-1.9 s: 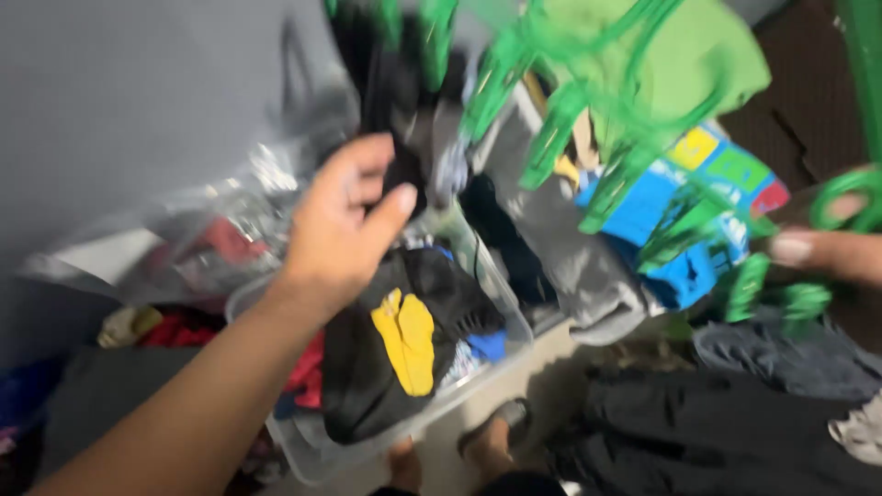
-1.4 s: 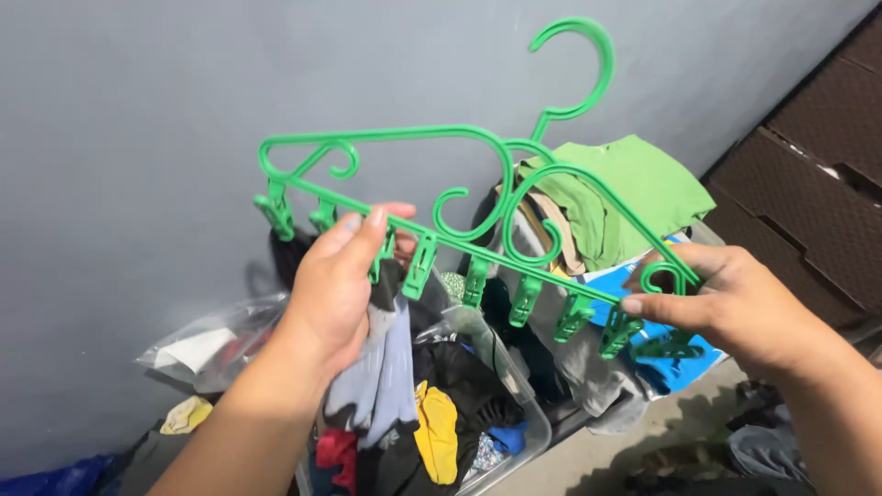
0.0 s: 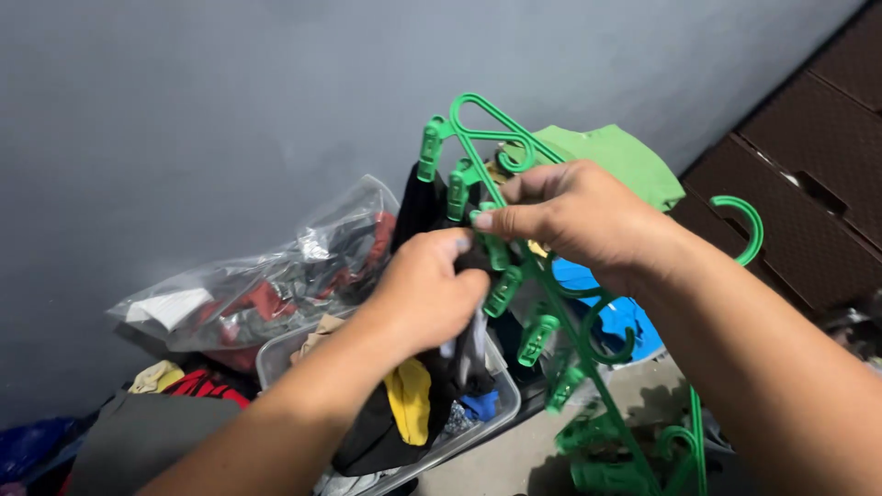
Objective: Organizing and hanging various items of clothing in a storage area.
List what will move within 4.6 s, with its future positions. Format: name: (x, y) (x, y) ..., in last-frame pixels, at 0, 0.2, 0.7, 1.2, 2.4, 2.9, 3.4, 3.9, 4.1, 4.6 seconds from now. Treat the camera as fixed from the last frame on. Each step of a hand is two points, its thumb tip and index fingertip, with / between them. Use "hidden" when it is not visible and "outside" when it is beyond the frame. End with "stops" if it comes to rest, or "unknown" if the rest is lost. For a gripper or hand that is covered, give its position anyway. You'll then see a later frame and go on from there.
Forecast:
green clip hanger: (579, 310) (567, 274) (553, 282) (562, 262) (535, 250) (511, 280) (501, 274) (527, 273) (530, 268) (484, 239)
bunch of gray and black socks: (455, 296) (455, 291) (429, 294) (432, 286) (411, 284) (416, 282) (389, 283) (400, 280) (402, 286) (442, 283)
left hand: (480, 271)/(487, 258) (456, 271)/(464, 265) (435, 304)/(446, 304) (432, 288)/(438, 286) (457, 264)/(440, 246) (458, 271)/(426, 281) (417, 269)/(406, 280) (449, 200)/(444, 206) (437, 222)/(425, 247) (480, 278)/(456, 276)
right hand: (487, 219)/(491, 216) (498, 206)/(510, 213) (481, 230)/(489, 232) (503, 212)/(511, 219) (458, 259)/(452, 225) (460, 230)/(458, 246) (466, 192)/(464, 217) (479, 223)/(480, 259) (488, 288)/(515, 271) (515, 207)/(508, 166)

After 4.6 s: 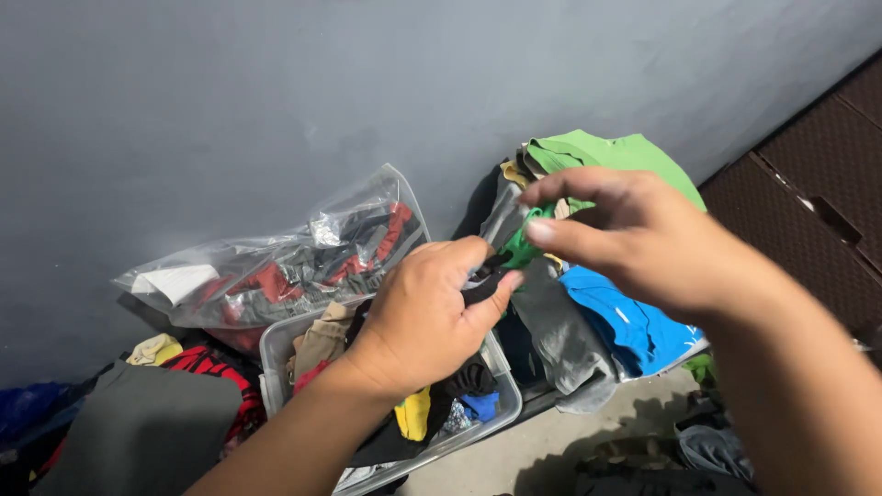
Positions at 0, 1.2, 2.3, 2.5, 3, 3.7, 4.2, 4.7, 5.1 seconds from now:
green clip hanger: (524, 241) (539, 154) outside outside outside outside (20, 352) (359, 277) (453, 271)
bunch of gray and black socks: (469, 282) (337, 371) (283, 445) (283, 445) (283, 445) (283, 445) (283, 445) (283, 445) (340, 413)
left hand: (516, 281)/(489, 277) (372, 410)/(383, 380) (59, 444)/(93, 417) outside/(20, 446) outside outside outside (353, 305)/(366, 284) (413, 406)/(415, 376)
right hand: (563, 212)/(555, 169) (764, 14)/(757, 67) outside outside (169, 476)/(153, 456) (169, 473)/(160, 454) (286, 341)/(288, 288) (515, 312)/(508, 302) (566, 328)/(560, 330)

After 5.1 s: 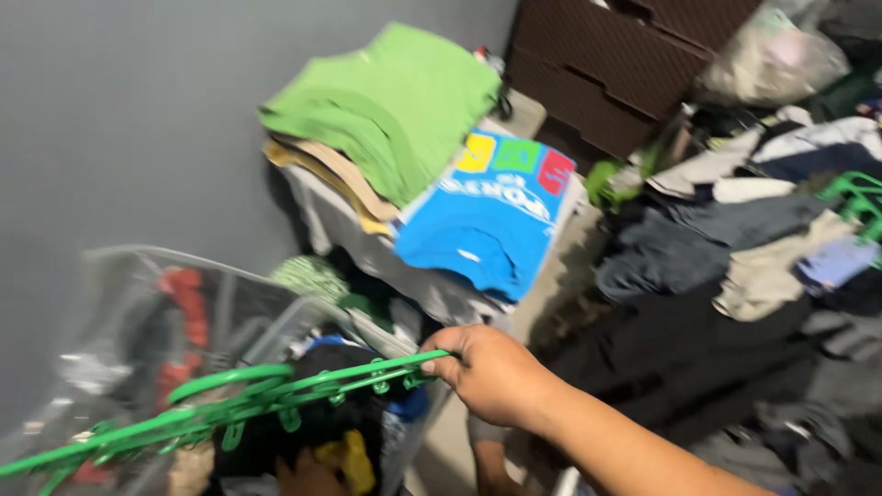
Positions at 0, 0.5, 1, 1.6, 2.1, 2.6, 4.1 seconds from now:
green clip hanger: (234, 406) (229, 383) outside hidden outside outside outside
left hand: (358, 478)/(345, 441) outside/(283, 461) outside/(258, 474) outside outside outside (260, 350)/(264, 357)
right hand: (427, 370)/(426, 368) (430, 381)/(429, 389) (332, 403)/(346, 412) outside outside outside (326, 492)/(318, 454)

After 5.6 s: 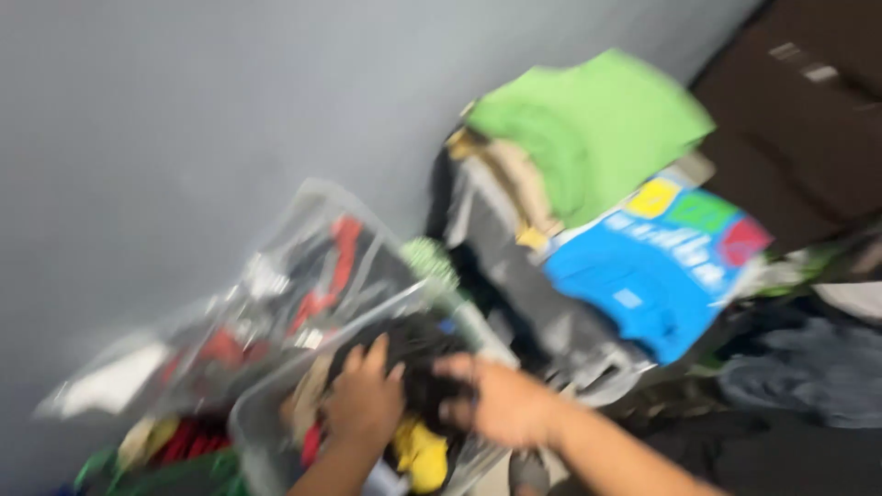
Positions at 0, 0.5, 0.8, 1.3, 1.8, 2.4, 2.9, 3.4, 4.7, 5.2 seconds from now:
dark gray socks: (806, 372) (806, 372) (806, 372) (806, 372) (810, 351) (796, 353) (836, 338) hidden hidden (87, 321)
beige socks: hidden outside outside outside outside (878, 411) outside hidden hidden (265, 241)
light blue socks: hidden outside outside outside outside outside outside hidden hidden (396, 184)
black socks: hidden hidden hidden outside outside outside outside hidden hidden (492, 176)
black and gray socks: hidden hidden hidden outside outside outside outside hidden hidden (549, 312)
charcoal socks: hidden hidden hidden outside outside outside outside hidden hidden (645, 296)
left hand: (399, 376)/(383, 342) (717, 390)/(732, 360) outside outside outside outside outside outside (457, 297)/(433, 217) (572, 389)/(547, 372)
right hand: (449, 418)/(439, 371) (740, 387)/(724, 369) outside outside outside outside outside outside unknown

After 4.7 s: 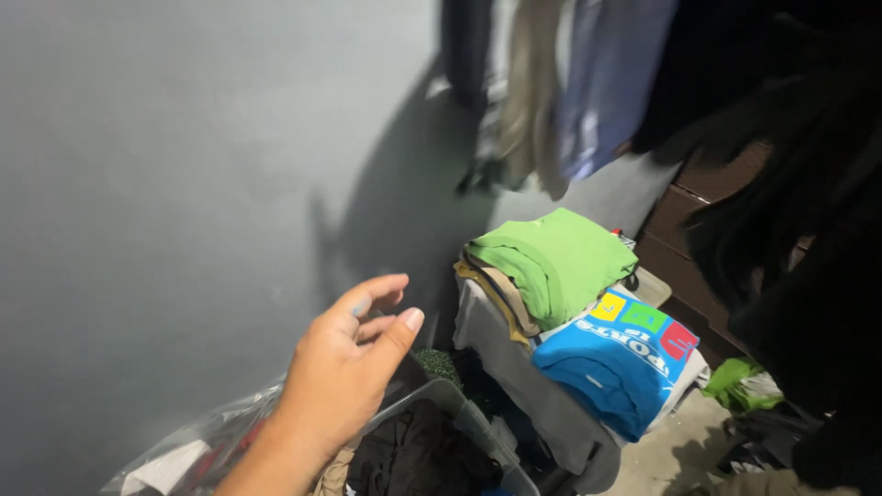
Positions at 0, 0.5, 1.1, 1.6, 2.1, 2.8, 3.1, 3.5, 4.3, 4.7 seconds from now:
green clip hanger: hidden (509, 124) (387, 185) (453, 226) (416, 265) (374, 322) (387, 319) (372, 298) (378, 303) (366, 301)
dark gray socks: hidden (248, 316) (139, 467) outside outside stops
beige socks: hidden (301, 308) (246, 365) (357, 427) (316, 392) (276, 478) outside hidden hidden hidden
light blue socks: hidden (393, 267) (316, 380) (409, 410) (365, 408) (331, 461) (344, 463) (351, 439) (324, 459) (317, 454)
black socks: hidden (455, 256) (367, 326) (442, 353) (401, 374) (366, 432) (381, 427) (384, 423) (359, 433) (355, 437)
black and gray socks: hidden (494, 343) (438, 334) (493, 349) (455, 359) (427, 411) (442, 407) (435, 389) (431, 399) (426, 403)
charcoal socks: hidden (554, 325) (484, 334) (529, 333) (493, 352) (462, 406) (477, 398) (467, 386) (468, 400) (464, 404)
left hand: (415, 318)/(405, 277) (466, 352)/(462, 353) (73, 333)/(80, 305) (251, 358)/(259, 341) (271, 388)/(285, 376) (217, 408)/(260, 408) (241, 398)/(283, 402) (317, 362)/(331, 355) (285, 368)/(307, 358) (287, 375)/(303, 360)

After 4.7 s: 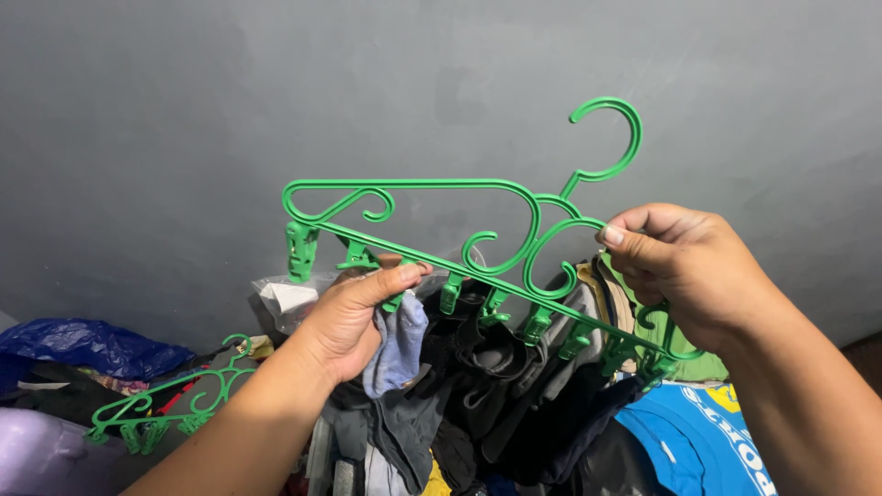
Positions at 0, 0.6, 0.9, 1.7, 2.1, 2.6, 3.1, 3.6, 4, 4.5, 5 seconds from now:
green clip hanger: (503, 248) (519, 246) (518, 234) (523, 241) (547, 217) (556, 198) (533, 218) (522, 223) (510, 223) (495, 232) (492, 234)
light blue socks: (400, 344) (429, 396) (429, 396) (429, 396) (429, 396) (429, 396) (429, 396) (429, 396) (429, 396) (429, 396) hidden
black socks: (445, 344) (441, 338) (446, 337) (438, 361) stops
black and gray socks: (487, 372) (493, 365) (492, 355) (502, 363) (494, 357) (509, 331) (491, 338) (462, 350) (435, 385) stops
charcoal socks: (521, 393) (534, 378) (529, 368) (535, 375) (528, 378) (529, 361) (515, 371) (508, 358) (498, 351) (503, 354) (449, 399)
left hand: (409, 273)/(422, 270) (422, 266)/(436, 285) (439, 276)/(459, 269) (470, 262)/(478, 271) (478, 235)/(487, 248) (494, 275)/(507, 267) (512, 279)/(515, 276) (506, 265)/(482, 297) (502, 269)/(498, 281) (525, 305)/(522, 294) (529, 304)/(532, 293)
right hand: (608, 233)/(604, 240) (623, 221)/(619, 226) (617, 221)/(615, 225) (627, 227)/(624, 234) (663, 214)/(661, 221) (681, 204)/(680, 216) (649, 222)/(649, 234) (643, 226)/(642, 235) (637, 226)/(638, 230) (609, 237)/(609, 243) (610, 238)/(611, 241)

